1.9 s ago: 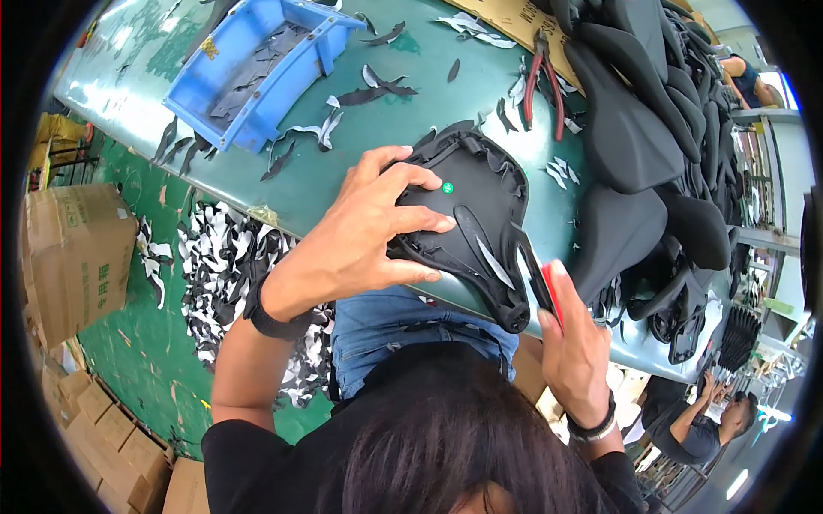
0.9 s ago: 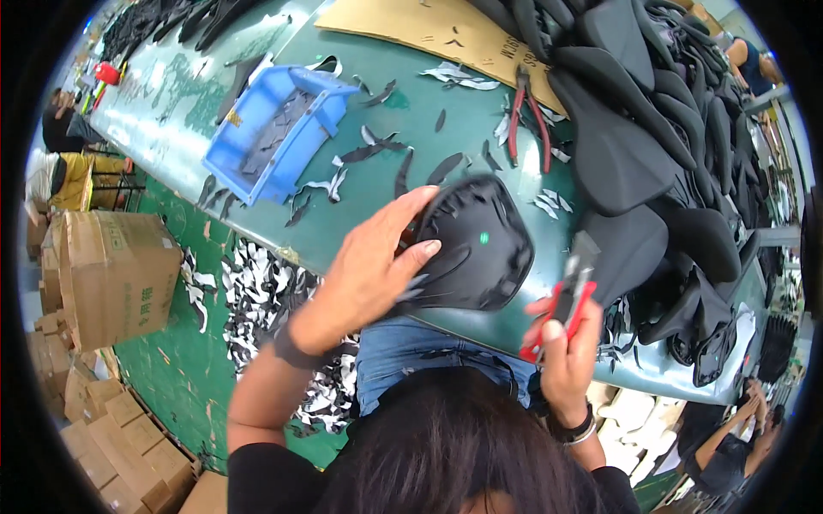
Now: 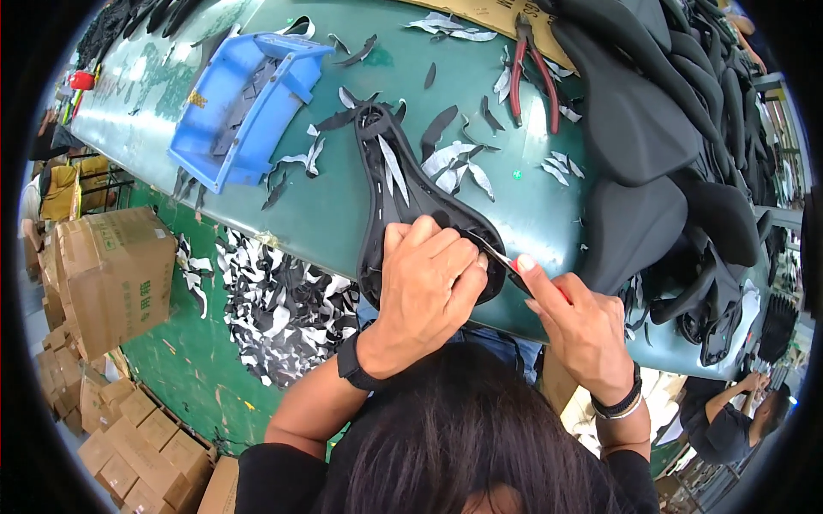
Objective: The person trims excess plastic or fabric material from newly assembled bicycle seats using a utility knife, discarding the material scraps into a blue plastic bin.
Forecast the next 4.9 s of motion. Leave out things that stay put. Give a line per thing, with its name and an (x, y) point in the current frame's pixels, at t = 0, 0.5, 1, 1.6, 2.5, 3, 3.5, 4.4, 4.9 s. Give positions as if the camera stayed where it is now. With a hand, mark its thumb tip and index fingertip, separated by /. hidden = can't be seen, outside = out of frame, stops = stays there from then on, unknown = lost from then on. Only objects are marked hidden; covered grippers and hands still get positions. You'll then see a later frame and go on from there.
red utility knife: (517, 272) (522, 313) (520, 294) (483, 296) (514, 147) (556, 182) (571, 225) (616, 241) (685, 316)
black bicycle seat: (411, 218) (428, 230) (404, 227) (396, 252) (450, 251) (485, 255) (486, 261) (335, 144) hidden
left hand: (478, 263)/(466, 273) (442, 228)/(451, 195) (385, 235)/(363, 192) (391, 279)/(355, 256) (479, 338)/(465, 365) (514, 201)/(493, 201) (504, 198)/(492, 194) (285, 97)/(300, 108) (602, 293)/(615, 209)
right hand: (539, 309)/(524, 264) (523, 340)/(538, 296) (515, 324)/(533, 273) (485, 335)/(501, 272) (500, 190)/(506, 155) (550, 215)/(573, 148) (581, 253)/(579, 193) (588, 270)/(612, 229) (670, 308)/(686, 295)

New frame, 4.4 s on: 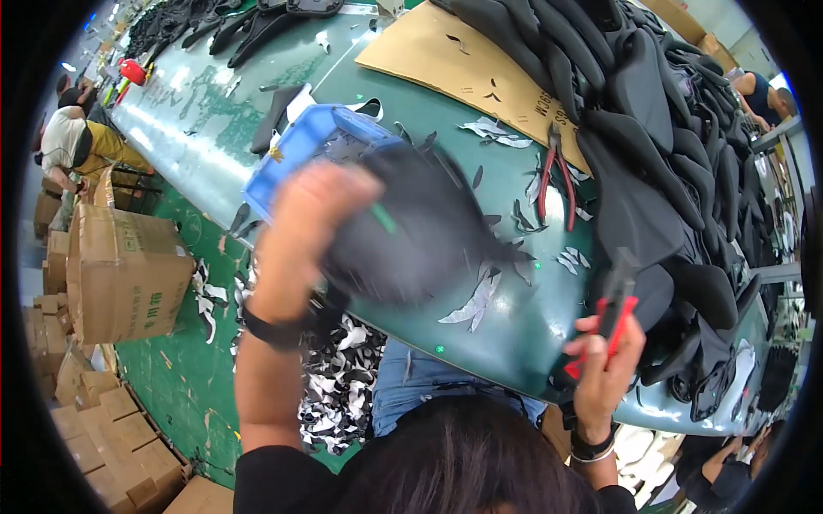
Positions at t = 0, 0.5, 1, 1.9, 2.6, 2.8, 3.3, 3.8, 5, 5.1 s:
red utility knife: (610, 315) (669, 373) (643, 375) (511, 331) (566, 316) (549, 349) (544, 340) (567, 352) (536, 387) (536, 388)
black bicycle seat: (647, 293) (647, 293) (532, 293) (481, 279) (479, 284) (488, 285) (469, 304) (468, 311) (508, 322) (508, 322)
left hand: (373, 184)/(376, 191) (598, 357)/(612, 288) (512, 372)/(529, 326) (439, 328)/(450, 281) (449, 315)/(415, 279) (452, 296)/(433, 262) (505, 331)/(492, 330) (517, 339)/(510, 334) (462, 304)/(469, 302) (460, 301)/(467, 299)
right hand: (586, 338)/(607, 306) (655, 367)/(671, 355) (617, 379)/(635, 358) (532, 355)/(500, 320) (543, 347)/(562, 308) (529, 365)/(543, 329) (539, 360)/(541, 334) (564, 372)/(575, 333) (529, 408)/(555, 377) (527, 409)/(554, 378)

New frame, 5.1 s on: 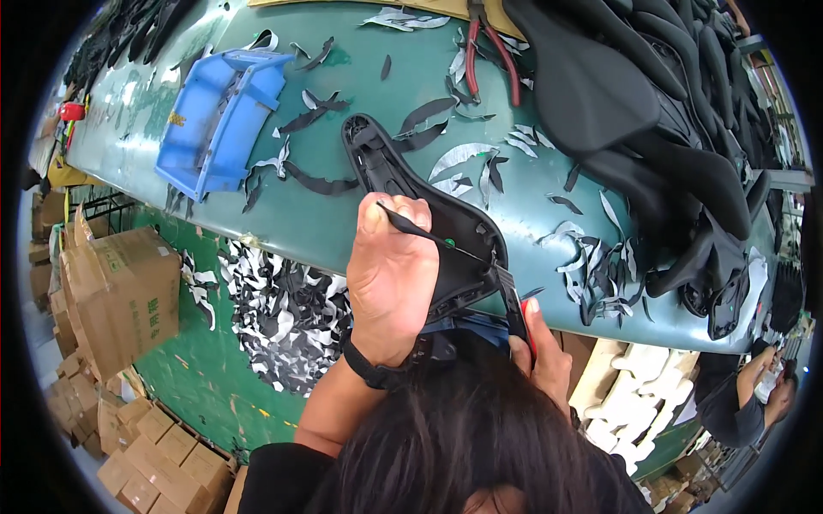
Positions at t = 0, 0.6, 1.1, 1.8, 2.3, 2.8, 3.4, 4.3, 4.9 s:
red utility knife: (516, 312) (553, 261) (478, 250) (471, 205) (493, 153) (555, 222) (512, 229) (592, 202) (555, 260)
black bicycle seat: (440, 231) (406, 219) (373, 238) (415, 257) (431, 243) (464, 258) (436, 267) hidden hidden
black bicycle seat: hidden hidden hidden hidden hidden hidden hidden outside (431, 205)
left hand: (366, 212)/(377, 209) (395, 213)/(378, 166) (372, 250)/(343, 221) (414, 294)/(367, 270) (449, 302)/(433, 317) (481, 216)/(470, 210) (416, 236)/(393, 217) outside (416, 257)/(392, 206)
right hand: (511, 338)/(535, 298) (548, 288)/(564, 237) (483, 276)/(486, 221) (458, 239)/(494, 169) (487, 203)/(486, 168) (563, 262)/(566, 187) (494, 269)/(540, 177) (557, 225)/(582, 189) (546, 282)/(562, 234)

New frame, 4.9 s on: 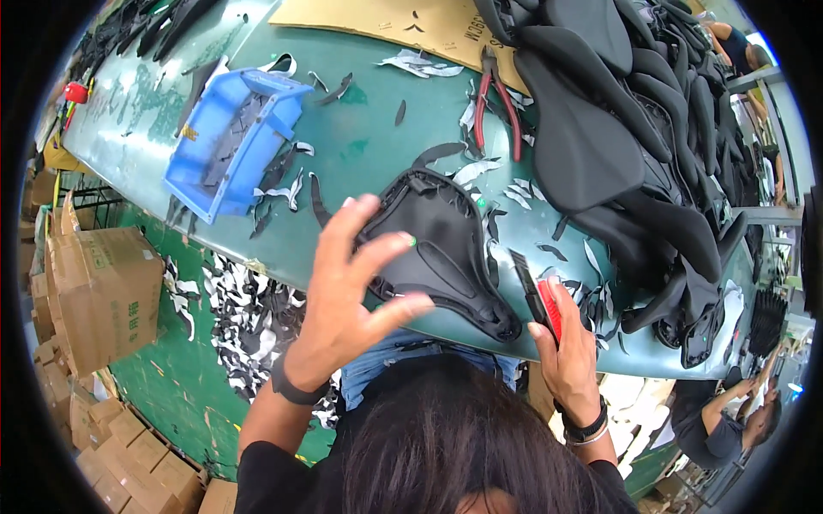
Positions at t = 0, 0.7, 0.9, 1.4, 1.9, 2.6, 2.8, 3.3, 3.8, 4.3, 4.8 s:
red utility knife: (540, 302) (532, 348) (533, 321) (521, 328) (525, 293) (523, 279) (545, 265) (502, 293) (490, 345) (480, 257) (556, 258)
black bicycle seat: (435, 251) (446, 249) (449, 249) (445, 249) (451, 240) (438, 287) (440, 288) (401, 276) (429, 293) (424, 288) (376, 208)
grey-white fabric scrap strip: hidden hidden hidden (437, 291) (479, 280) (280, 234) stops
left hand: (418, 296)/(399, 249) (427, 313)/(428, 256) (428, 310)/(426, 232) (421, 306)/(421, 239) (431, 298)/(427, 278) (433, 278)/(455, 231) (438, 279)/(424, 232) (394, 291)/(370, 255) (419, 324)/(382, 296) (419, 314)/(387, 289) (338, 199)/(344, 173)
right hand: (531, 321)/(548, 280) (549, 378)/(541, 332) (535, 350)/(529, 303) (546, 350)/(501, 316) (486, 338)/(537, 267) (516, 300)/(521, 266) (534, 290)/(536, 255) (504, 316)/(512, 265) (489, 368)/(511, 316) (470, 294)/(486, 245) (524, 294)/(539, 252)

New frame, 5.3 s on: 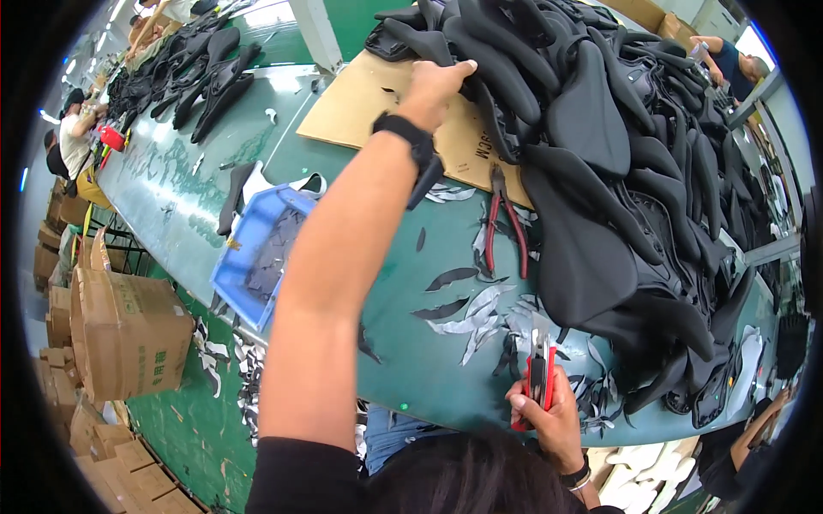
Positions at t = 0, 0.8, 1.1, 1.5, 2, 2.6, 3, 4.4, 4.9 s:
red utility knife: (538, 373) (544, 393) (519, 381) (529, 398) (563, 395) (525, 401) (543, 415) (560, 410) (426, 410)
black bicycle seat: (418, 42) (448, 356) (463, 354) (464, 352) (463, 340) (461, 341) (460, 345) (463, 359) (463, 359)
left hand: (466, 68)/(434, 67) (423, 314)/(420, 292) (443, 412)/(444, 365) (444, 408)/(449, 366) (486, 390)/(481, 366) (485, 396)/(473, 393) (481, 406)/(468, 402) (433, 403)/(422, 358) (423, 417)/(443, 400)
right hand: (514, 400)/(528, 375) (534, 411)/(537, 390) (527, 407)/(532, 367) (548, 433)/(532, 394) (559, 417)/(576, 377) (539, 426)/(529, 393) (547, 433)/(545, 401) (556, 429)/(554, 388) (428, 433)/(431, 379)

